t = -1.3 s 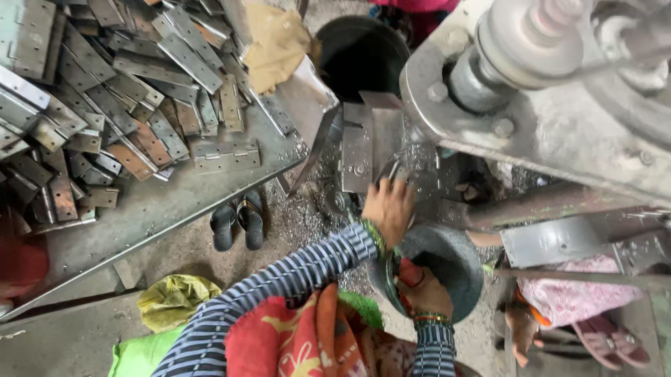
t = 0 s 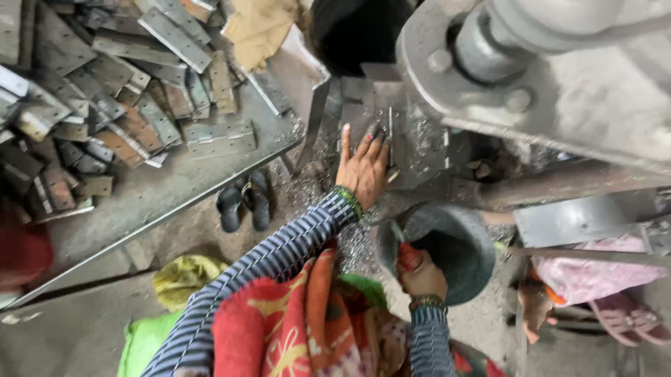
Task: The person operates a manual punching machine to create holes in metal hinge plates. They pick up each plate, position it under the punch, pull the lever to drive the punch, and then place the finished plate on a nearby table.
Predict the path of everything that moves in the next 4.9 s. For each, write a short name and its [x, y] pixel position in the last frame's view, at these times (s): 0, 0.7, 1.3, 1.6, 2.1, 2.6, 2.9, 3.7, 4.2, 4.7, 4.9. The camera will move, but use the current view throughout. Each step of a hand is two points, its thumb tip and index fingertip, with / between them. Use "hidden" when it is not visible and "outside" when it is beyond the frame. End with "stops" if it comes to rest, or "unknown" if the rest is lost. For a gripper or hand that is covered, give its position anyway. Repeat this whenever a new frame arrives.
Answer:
steel hinge plate: [382, 136] [384, 135] [386, 118] [383, 102] [387, 78] hidden hidden hidden hidden hidden hidden
steel hinge plate: [220, 139] [220, 139] [220, 139] [220, 139] [220, 139] [220, 139] [228, 138] [382, 172] [377, 161] [381, 159] [384, 159]
machine lever with red handle: [410, 258] [408, 258] [411, 257] [406, 258] [416, 256] [419, 252] [418, 255] [413, 256] [414, 255] [411, 256] [423, 251]
left hand: [387, 173]/[384, 139] [389, 176]/[385, 141] [398, 158]/[388, 118] [397, 140]/[386, 105] [393, 154]/[395, 112] [268, 142]/[252, 130] [237, 130]/[230, 119] [367, 163]/[380, 153] [394, 201]/[389, 162] [401, 202]/[393, 158] [403, 202]/[393, 157]
right hand: [394, 263]/[409, 256] [398, 259]/[410, 256] [399, 257]/[414, 252] [398, 261]/[413, 256] [403, 263]/[423, 258] [405, 258]/[425, 250] [405, 261]/[423, 253] [399, 263]/[419, 255] [400, 262]/[420, 254] [399, 259]/[415, 254] [411, 263]/[429, 259]

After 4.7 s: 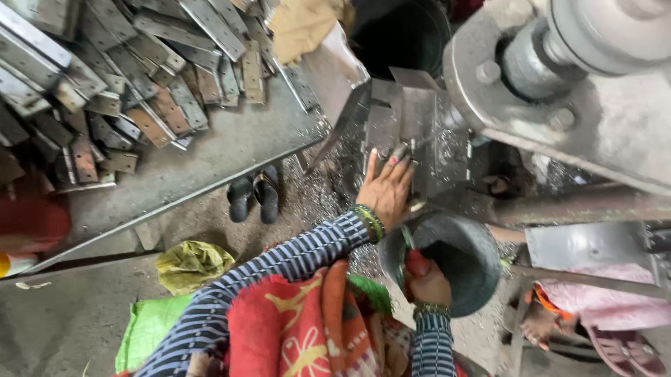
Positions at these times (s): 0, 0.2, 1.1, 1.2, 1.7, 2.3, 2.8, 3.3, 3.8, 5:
steel hinge plate: [404, 164] [407, 164] [408, 158] [407, 158] [408, 158] [407, 142] [410, 128] [411, 106] [411, 108] [413, 163]
machine lever with red handle: [416, 264] [429, 260] [414, 265] [413, 264] [412, 264] [413, 264] [412, 264] [414, 265] [411, 265] [421, 261]
left hand: [414, 209]/[412, 165] [417, 209]/[411, 164] [409, 204]/[405, 161] [408, 206]/[406, 159] [398, 203]/[403, 162] [411, 182]/[407, 149] [416, 167]/[409, 132] [413, 144]/[409, 104] [411, 151]/[411, 111] [416, 195]/[418, 161]
right hand: [405, 266]/[421, 263] [417, 271]/[434, 269] [399, 268]/[414, 266] [402, 267]/[416, 264] [395, 264]/[410, 260] [400, 267]/[414, 266] [397, 266]/[410, 264] [402, 269]/[418, 265] [401, 267]/[418, 264] [406, 269]/[429, 264]

